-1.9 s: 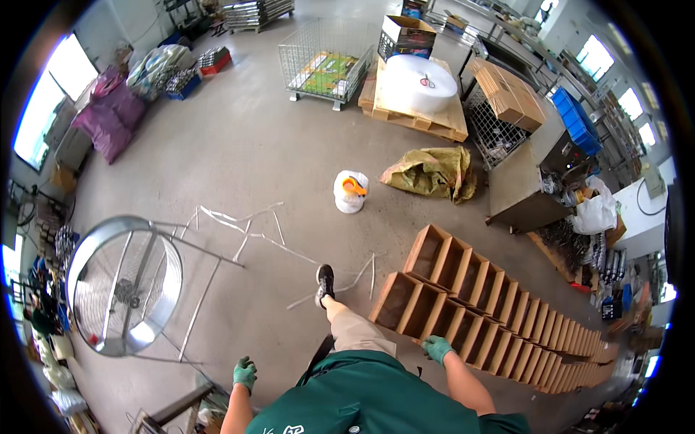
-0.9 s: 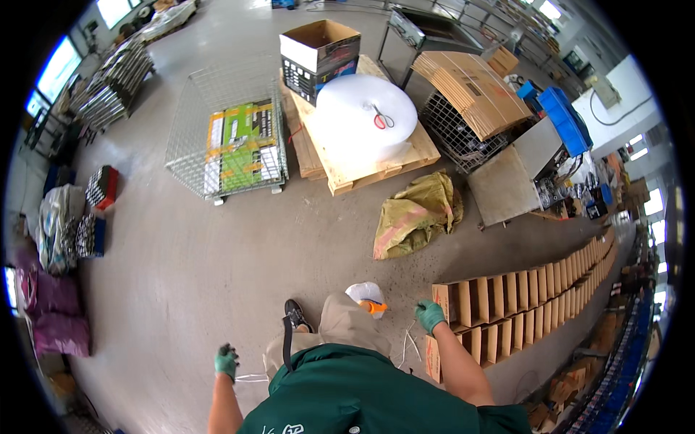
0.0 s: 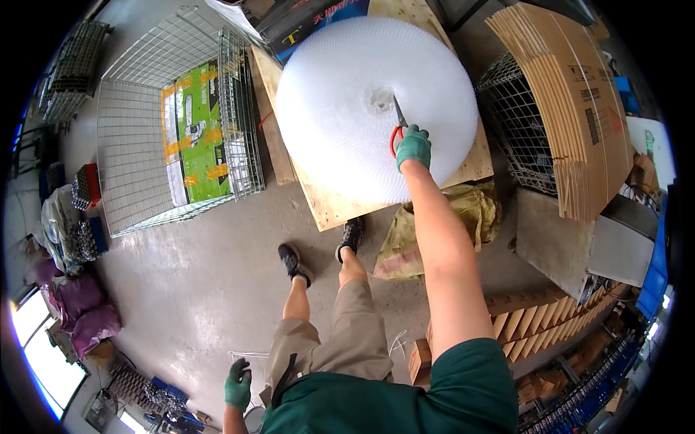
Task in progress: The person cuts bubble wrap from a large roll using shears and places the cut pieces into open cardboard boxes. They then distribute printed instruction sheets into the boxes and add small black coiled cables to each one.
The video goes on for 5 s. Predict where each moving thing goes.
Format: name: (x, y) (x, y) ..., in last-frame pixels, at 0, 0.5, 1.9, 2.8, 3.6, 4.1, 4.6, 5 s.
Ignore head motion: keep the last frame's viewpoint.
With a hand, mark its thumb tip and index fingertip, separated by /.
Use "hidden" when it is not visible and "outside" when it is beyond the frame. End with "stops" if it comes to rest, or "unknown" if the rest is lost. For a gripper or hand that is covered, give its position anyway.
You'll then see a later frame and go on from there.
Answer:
red-handled shears: (401, 127) (465, 207) (300, 232) (311, 220) (269, 269) (307, 193) (303, 173) (307, 196)
large bubble wrap roll: (376, 109) (376, 109) (355, 129) (369, 119) (351, 130) (345, 125) (340, 119) (328, 135)
left hand: (249, 373)/(243, 360) (264, 298)/(267, 283) (269, 236)/(272, 228) (300, 184)/(298, 174) (300, 232)/(294, 198) (310, 233)/(309, 207) (311, 232)/(307, 207) (304, 248)/(300, 224)
right hand: (404, 142)/(413, 131) (458, 200)/(465, 188) (322, 249)/(309, 224) (329, 225)/(327, 212) (295, 272)/(286, 265) (315, 200)/(324, 189) (314, 180)/(315, 166) (311, 201)/(328, 199)

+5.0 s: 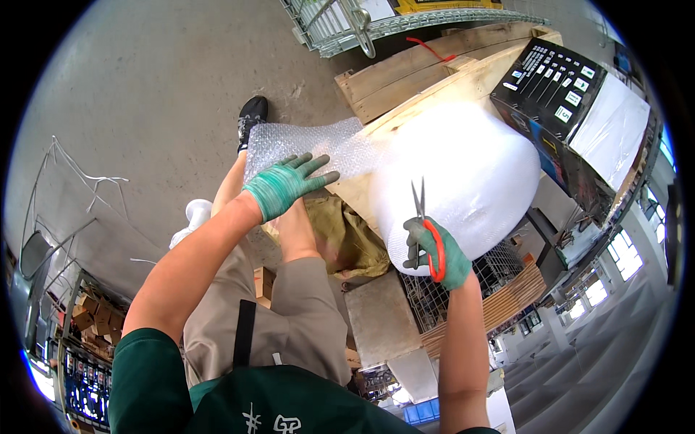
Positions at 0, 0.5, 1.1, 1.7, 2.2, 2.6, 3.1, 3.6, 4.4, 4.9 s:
red-handled shears: (425, 230) (426, 185) (424, 208) (410, 183) (409, 193) (399, 176) (397, 173) (391, 164) (394, 211) (394, 245)
cut bubble wrap piece: hidden hidden hidden hidden hidden hidden (303, 178) (294, 180) (304, 138) (374, 194)
left hand: (299, 188)/(333, 171) (310, 190)/(343, 178) (299, 200)/(330, 187) (301, 201)/(332, 188) (296, 204)/(323, 188) unknown
right hand: (410, 223)/(407, 227) (405, 177)/(420, 200) (404, 201)/(418, 223) (388, 171)/(406, 197) (384, 175)/(407, 209) (377, 159)/(397, 189) (374, 151)/(392, 186) (368, 143)/(387, 179) (376, 204)/(378, 203) (378, 243)/(383, 239)

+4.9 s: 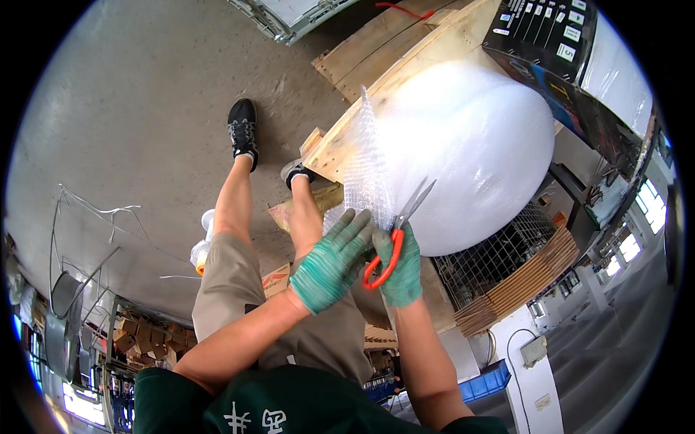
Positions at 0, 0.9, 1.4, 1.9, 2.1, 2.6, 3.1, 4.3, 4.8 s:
red-handled shears: (396, 231) (365, 244) (349, 255) (360, 251) (368, 220) (398, 227) (425, 250) (527, 240) (520, 203)
cut bubble wrap piece: (364, 179) (316, 220) (327, 229) (315, 225) (325, 219) (301, 233) (329, 209) (478, 216) (473, 194)
left hand: (357, 262)/(368, 221) (334, 282)/(330, 241) (326, 267)/(325, 236) (313, 242)/(314, 215) (292, 269)/(303, 234) (266, 243)/(271, 201) (283, 235)/(285, 201) (429, 226)/(424, 195) (426, 204)/(416, 201)
right hand: (377, 231)/(383, 225) (344, 245)/(348, 240) (328, 264)/(336, 247) (340, 257)/(347, 246) (356, 218)/(356, 212) (366, 220)/(388, 200) (389, 237)/(416, 223) (513, 223)/(520, 229) (508, 189)/(517, 193)

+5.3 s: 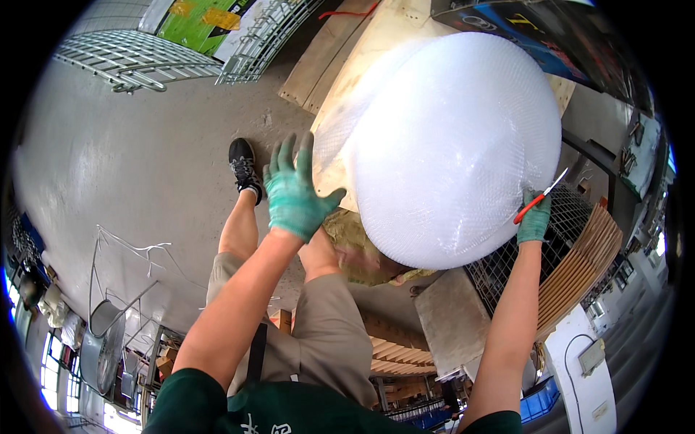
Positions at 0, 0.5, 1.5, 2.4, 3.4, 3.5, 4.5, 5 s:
red-handled shears: (539, 197) (458, 221) (307, 238) (271, 241) (226, 246) (226, 246) (348, 191) (359, 198)
large bubble wrap roll: (451, 150) (446, 150) (430, 151) (447, 156) (449, 155) (449, 156) (424, 141) (415, 140)
left hand: (336, 181)/(313, 137) (249, 171)/(256, 155) (140, 217)/(142, 204) (345, 90)/(343, 64) (342, 165)/(365, 107) (337, 162)/(365, 111) (296, 186)/(324, 161) (294, 193)/(320, 169)
right hand: (525, 190)/(533, 188) (458, 212)/(487, 195) (310, 235)/(316, 200) (250, 241)/(270, 241) (208, 253)/(223, 225) (209, 256)/(224, 230) (317, 181)/(349, 204) (337, 200)/(356, 218)

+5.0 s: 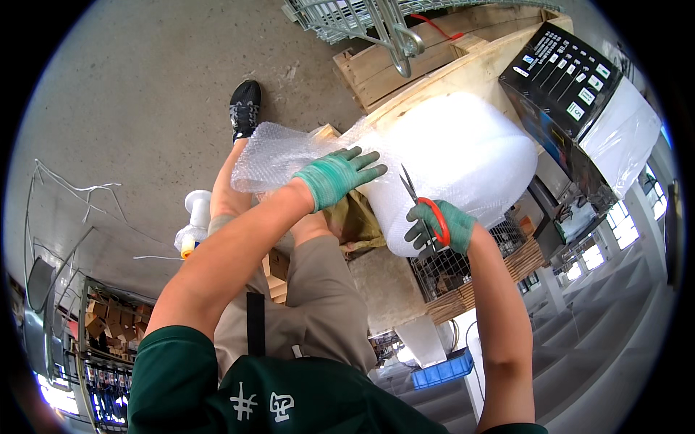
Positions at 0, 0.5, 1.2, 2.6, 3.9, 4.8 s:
red-handled shears: (422, 209) (402, 179) (390, 166) (397, 175) (427, 221) (388, 162)
large bubble wrap roll: (454, 171) (452, 172) (443, 171) (459, 175) (462, 191) (474, 191)
cut bubble wrap piece: hidden hidden (289, 171) (305, 188) (488, 217) (488, 217)
left hand: (347, 177)/(383, 167) (348, 183)/(382, 171) (343, 185)/(375, 171) (303, 245)/(343, 225) (325, 159)/(330, 145) (182, 159)/(194, 125)
right hand: (410, 207)/(408, 219) (386, 171)/(395, 193) (370, 148)/(383, 179) (393, 163)/(374, 170) (422, 217)/(436, 216) (384, 179)/(403, 148)

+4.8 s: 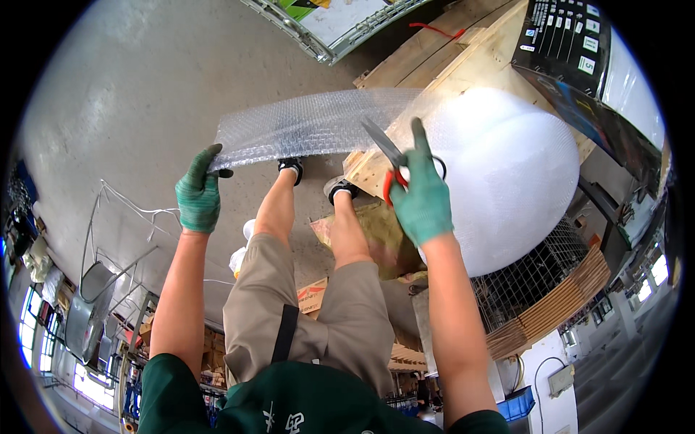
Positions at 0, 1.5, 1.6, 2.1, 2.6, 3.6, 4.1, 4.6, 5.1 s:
red-handled shears: (399, 163) (367, 201) (364, 209) (365, 214) (479, 219) (468, 178) (450, 157) (444, 152) (438, 154)
large bubble wrap roll: (497, 179) (498, 187) (497, 186) (489, 183) (479, 179) (455, 179) (451, 180) (441, 178) (437, 177)
left hand: (211, 174)/(218, 146) (462, 76)/(464, 68) (470, 104)/(471, 84) (415, 187)/(426, 146) (402, 171)/(432, 149) (376, 172)/(407, 144) (379, 174)/(407, 144) (364, 169)/(384, 139) (354, 168)/(368, 139)
right hand: (399, 182)/(409, 145) (360, 210)/(368, 191) (358, 217)/(366, 198) (355, 212)/(366, 201) (467, 220)/(457, 224) (444, 168)/(469, 197) (422, 144)/(450, 171) (410, 130)/(443, 171) (409, 125)/(435, 169)

